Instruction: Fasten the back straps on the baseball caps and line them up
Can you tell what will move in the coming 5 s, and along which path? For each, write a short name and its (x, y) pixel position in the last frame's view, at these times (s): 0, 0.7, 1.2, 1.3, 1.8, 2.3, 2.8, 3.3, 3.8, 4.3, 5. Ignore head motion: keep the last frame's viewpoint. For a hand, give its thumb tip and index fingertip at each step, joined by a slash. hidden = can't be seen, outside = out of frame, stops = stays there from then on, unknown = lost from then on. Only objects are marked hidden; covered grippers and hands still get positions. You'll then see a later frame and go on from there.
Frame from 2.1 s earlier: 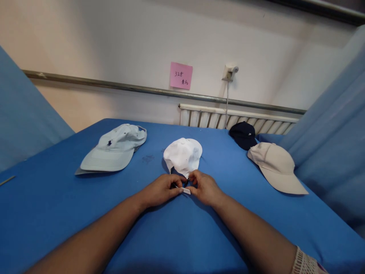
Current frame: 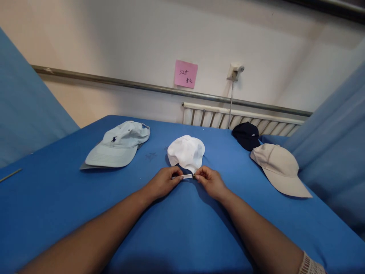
left hand: (184, 177)/(183, 180) (184, 180)/(184, 182) (185, 180)/(186, 182) (187, 180)/(187, 182) (185, 180)/(186, 182) (189, 180)/(190, 183) (193, 183)/(194, 183) (193, 182)/(189, 177) (191, 179)/(186, 176) (190, 178)/(187, 174) (190, 174)/(187, 173)

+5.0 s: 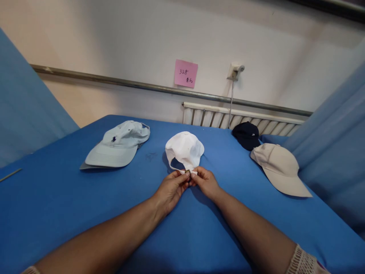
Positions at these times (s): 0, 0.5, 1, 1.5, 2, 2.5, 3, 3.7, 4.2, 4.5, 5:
left hand: (190, 174)/(187, 173) (191, 172)/(186, 174) (190, 171)/(185, 173) (189, 171)/(185, 172) (188, 173)/(185, 172) (185, 171)/(184, 170) (188, 174)/(186, 170) (185, 167)/(186, 168) (186, 170)/(186, 170) stops
right hand: (189, 174)/(190, 177) (188, 177)/(188, 180) (190, 176)/(189, 180) (190, 175)/(189, 178) (193, 174)/(191, 177) (192, 173)/(192, 176) (192, 173)/(191, 175) (190, 171)/(190, 174) (191, 170)/(190, 174) (191, 169)/(192, 172) (191, 167)/(194, 170)

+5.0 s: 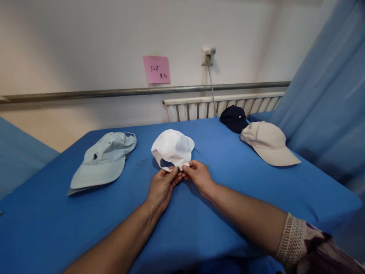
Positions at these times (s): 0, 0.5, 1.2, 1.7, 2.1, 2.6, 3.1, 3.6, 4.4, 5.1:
white baseball cap with CK logo: (172, 148) (173, 147) (172, 148) (171, 149) (173, 148) (178, 152) (178, 154) (173, 153) (169, 164) (168, 169)
left hand: (178, 169)/(176, 169) (180, 169)/(175, 168) (180, 170)/(175, 168) (180, 171)/(173, 169) (164, 168)/(164, 165) (163, 168)/(164, 165) (162, 168)/(160, 165) (153, 165)/(153, 162) (149, 163)/(145, 160) (149, 164)/(149, 166)
right hand: (179, 166)/(185, 168) (180, 166)/(185, 167) (180, 165)/(186, 167) (180, 169)/(186, 167) (189, 166)/(192, 164) (200, 163)/(201, 159) (198, 156)/(199, 159) (196, 158)/(194, 158) (185, 172)/(187, 179) (199, 158)/(201, 155)

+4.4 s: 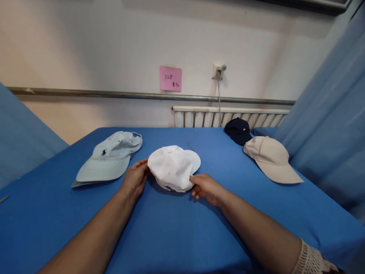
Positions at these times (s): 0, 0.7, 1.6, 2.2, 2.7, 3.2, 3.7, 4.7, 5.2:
white baseball cap with CK logo: (173, 167) (173, 172) (165, 171) (175, 177) (173, 171) (191, 145) (185, 136) (213, 127) (213, 129)
left hand: (154, 164)/(151, 160) (156, 165)/(155, 167) (146, 159)/(146, 160) (153, 167)/(151, 167) (144, 159)/(144, 156) (185, 167)/(183, 165) (187, 156)/(185, 156) (191, 164)/(189, 164) (191, 166)/(190, 165)
right hand: (188, 177)/(189, 184) (202, 165)/(204, 162) (191, 172)/(189, 173) (208, 154)/(207, 162) (210, 164)/(213, 160) (203, 163)/(207, 159) (206, 151)/(210, 153) (221, 136)/(219, 137) (222, 137)/(220, 137)

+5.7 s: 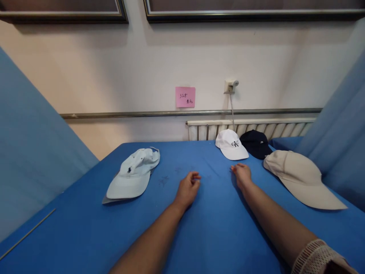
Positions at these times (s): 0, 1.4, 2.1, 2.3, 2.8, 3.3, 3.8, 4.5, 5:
light blue baseball cap: (133, 173) (207, 188) (206, 177) (203, 176) (197, 171) (196, 171) stops
left hand: (198, 180)/(198, 174) (184, 171)/(187, 168) (199, 183)/(193, 184) (193, 180)/(189, 184) (192, 179)/(192, 173) (195, 189)/(197, 185) (200, 198)/(204, 199) (193, 191)/(195, 186) (197, 191)/(199, 189)
right hand: (233, 164)/(235, 162) (222, 174)/(223, 177) (223, 173)/(223, 178) (221, 176)/(220, 176) (214, 185)/(211, 183) (208, 200)/(199, 195) (207, 200)/(198, 197) (205, 203)/(195, 196) (203, 199)/(198, 196)

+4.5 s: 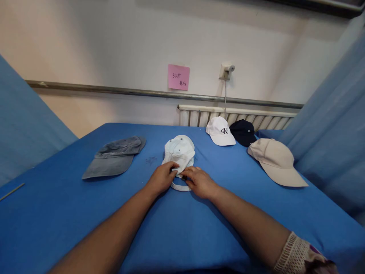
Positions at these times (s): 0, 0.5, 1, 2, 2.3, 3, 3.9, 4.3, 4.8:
left hand: (177, 171)/(181, 167) (181, 170)/(184, 170) (183, 175)/(186, 168) (182, 171)/(186, 169) (182, 172)/(186, 169) (182, 168)/(184, 168) (181, 169)/(183, 166) (179, 169)/(183, 163) (195, 192)/(194, 193)
right hand: (188, 183)/(179, 176) (187, 179)/(182, 176) (191, 168)/(187, 170) (189, 180)/(187, 176) (189, 180)/(185, 175) (190, 176)/(190, 173) (193, 174)/(191, 168) (193, 172)/(192, 167) (193, 171)/(193, 165)

